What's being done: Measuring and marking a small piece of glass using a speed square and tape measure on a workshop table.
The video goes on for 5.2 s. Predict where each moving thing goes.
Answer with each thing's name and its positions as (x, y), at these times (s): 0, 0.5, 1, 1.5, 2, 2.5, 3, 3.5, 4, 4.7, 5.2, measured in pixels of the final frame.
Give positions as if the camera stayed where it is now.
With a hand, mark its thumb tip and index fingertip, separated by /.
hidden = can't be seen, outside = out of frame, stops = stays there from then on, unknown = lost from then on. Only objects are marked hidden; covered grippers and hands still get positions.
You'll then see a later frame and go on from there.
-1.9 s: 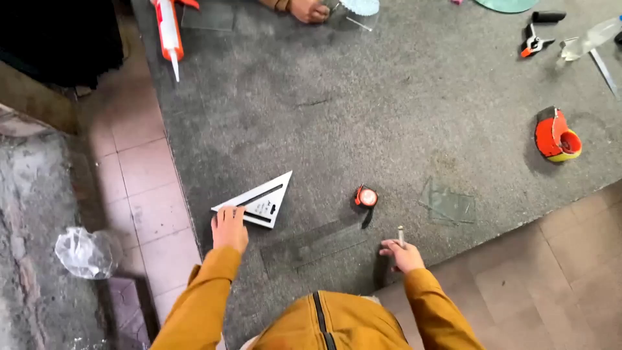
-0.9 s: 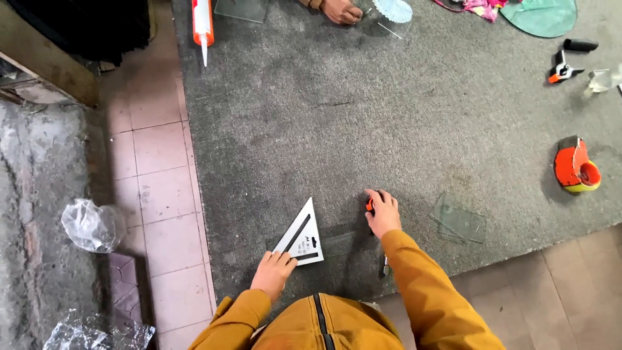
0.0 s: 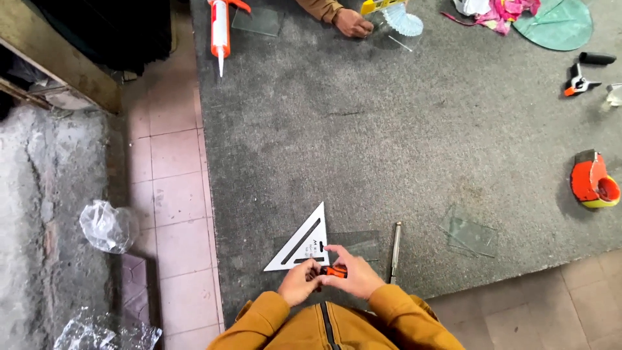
orange and black tape measure: (335, 272) (360, 246) (357, 237) (357, 235) (358, 236) (358, 236) (358, 236) (366, 227) (416, 218) stops
metal pen-style glass cutter: (396, 252) (396, 252) (396, 252) (396, 252) (396, 252) (396, 252) (396, 252) (396, 252) (396, 252) (393, 238) (353, 213)
left hand: (327, 278)/(319, 276) (278, 273)/(280, 264) (300, 265)/(304, 262) (299, 266)/(303, 261) (298, 265)/(303, 261) (299, 264)/(304, 260) (299, 263)/(303, 260) (303, 267)/(304, 254) stops
right hand: (322, 280)/(324, 250) (354, 246)/(357, 248) (353, 235)/(356, 235) (353, 232)/(355, 231) (354, 234)/(355, 232) (354, 234)/(356, 233) (355, 233)/(356, 232) (351, 224)/(358, 217) (403, 213)/(419, 215) (383, 264)/(393, 271) (380, 245)/(369, 242)

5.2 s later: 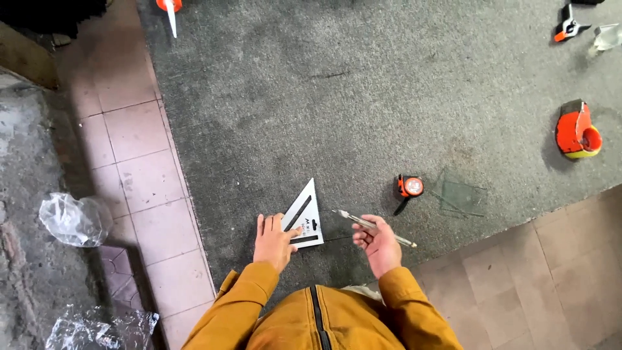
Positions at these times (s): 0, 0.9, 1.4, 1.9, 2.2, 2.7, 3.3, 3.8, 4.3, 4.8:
silver triangular speed square: (303, 222) (303, 219) (304, 221) (296, 189) (286, 187) stops
metal pen-style glass cutter: (375, 228) (327, 237) (359, 254) (391, 229) (338, 225) (272, 267) (272, 252) (462, 231) (459, 233) (404, 234)
clear glass strip: (328, 225) (328, 225) (328, 225) (328, 225) (283, 236) (249, 262) (245, 253) (273, 243) (295, 235) (293, 235)
left hand: (295, 249)/(299, 231) (294, 249)/(299, 231) (291, 251)/(299, 234) (266, 212)/(276, 212) (218, 227)/(205, 215) (173, 263)/(184, 263) (210, 248)/(220, 251) unknown
right hand: (378, 221)/(365, 218) (322, 224)/(327, 227) (349, 245)/(343, 250) (389, 234)/(380, 221) (350, 234)/(343, 219) (294, 260)/(276, 242) (263, 264)/(264, 252) (441, 213)/(437, 211) (452, 213)/(439, 212) (393, 238)/(398, 236)

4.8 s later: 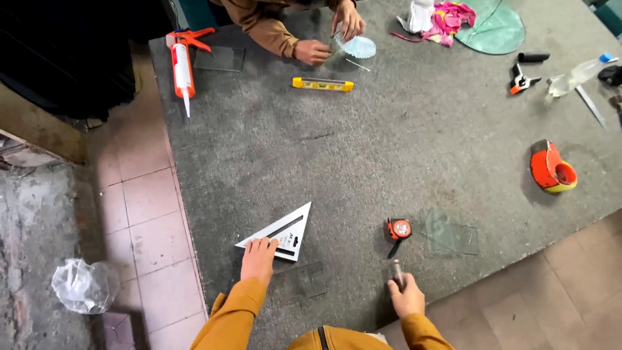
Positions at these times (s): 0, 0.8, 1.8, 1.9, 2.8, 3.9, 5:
silver triangular speed square: (284, 236) (300, 278) (288, 271) (288, 271) (283, 274) (284, 271) (285, 269)
orange and black tape measure: (399, 228) (392, 229) (337, 292) (339, 294) (338, 293) (339, 252) (314, 274)
metal pen-style glass cutter: (398, 276) (378, 264) stops
left hand: (265, 261)/(275, 243) (293, 307)/(294, 295) (281, 301)/(282, 266) (282, 302)/(282, 265) (300, 302)/(300, 302) (271, 309)/(268, 266) (273, 305)/(273, 268)
right hand: (391, 282)/(396, 281) (384, 239)/(393, 215) (330, 283)/(322, 273) (331, 285)/(325, 276) (336, 300)/(322, 289) (334, 252)/(336, 252) (309, 276)/(311, 275)

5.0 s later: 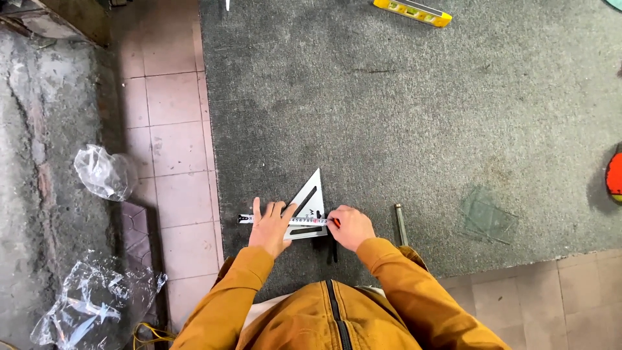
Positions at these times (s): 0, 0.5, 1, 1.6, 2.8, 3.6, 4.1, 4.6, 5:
orange and black tape measure: (334, 223) (334, 223) (370, 210) (364, 211) (344, 221) (364, 210) stops
right hand: (329, 223)/(331, 223) (329, 224)/(329, 222) (364, 209)/(365, 207) (360, 209)/(361, 208) (338, 221)/(338, 219) (358, 207)/(360, 207) stops

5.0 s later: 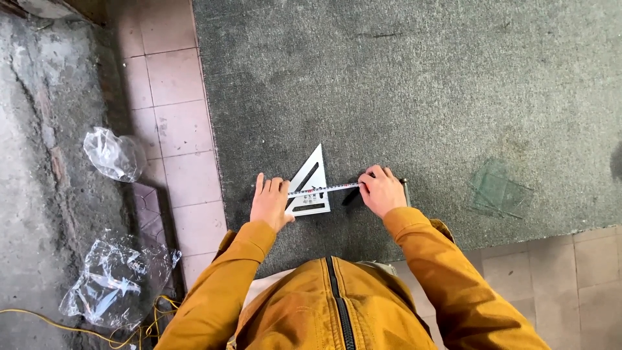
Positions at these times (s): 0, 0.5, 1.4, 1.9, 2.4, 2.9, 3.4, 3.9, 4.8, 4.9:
silver triangular speed square: (308, 188) (308, 188) (308, 189) (309, 190) (310, 191) (310, 190) (310, 191) (310, 190) (274, 134) (274, 134)
orange and black tape measure: (365, 186) (365, 186) (389, 231) stops
metal pen-style glass cutter: (406, 192) (406, 192) (408, 206) (416, 204) (375, 203) (339, 200) (334, 207) (367, 217) (366, 202) (365, 204)
left hand: (293, 221)/(286, 184) (292, 221)/(285, 184) (293, 219)/(286, 183) (292, 220)/(294, 182) (292, 220)/(293, 184) (290, 220)/(292, 184) (290, 221)/(292, 185) (291, 220)/(294, 191) (305, 218)/(307, 185) (305, 230)/(309, 195)
right hand: (362, 185)/(362, 183) (361, 185)/(362, 183) (401, 210)/(415, 209) (404, 198)/(414, 203) (365, 198)/(362, 194) (332, 190)/(332, 191) (330, 192)/(333, 198) (343, 211)/(350, 217) (350, 225)/(352, 231) (343, 222)/(349, 231)

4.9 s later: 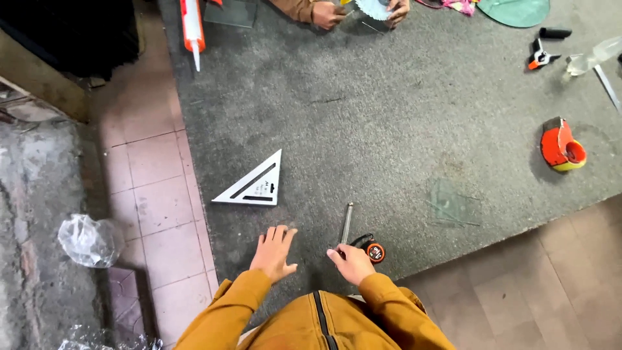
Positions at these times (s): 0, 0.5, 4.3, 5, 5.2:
clear glass strip: (296, 244) (272, 278) hidden hidden hidden
stack of small glass pieces: (455, 205) (455, 205) (429, 211) (460, 218) (456, 218)
left hand: (296, 266)/(295, 232) (296, 301)/(292, 249) (423, 220)/(431, 209) (445, 221)/(458, 214) (447, 222)/(453, 217)
right hand: (329, 251)/(337, 260) (313, 281)/(320, 291) (551, 266)/(543, 265) (459, 198)/(451, 192) (460, 202)/(450, 198)

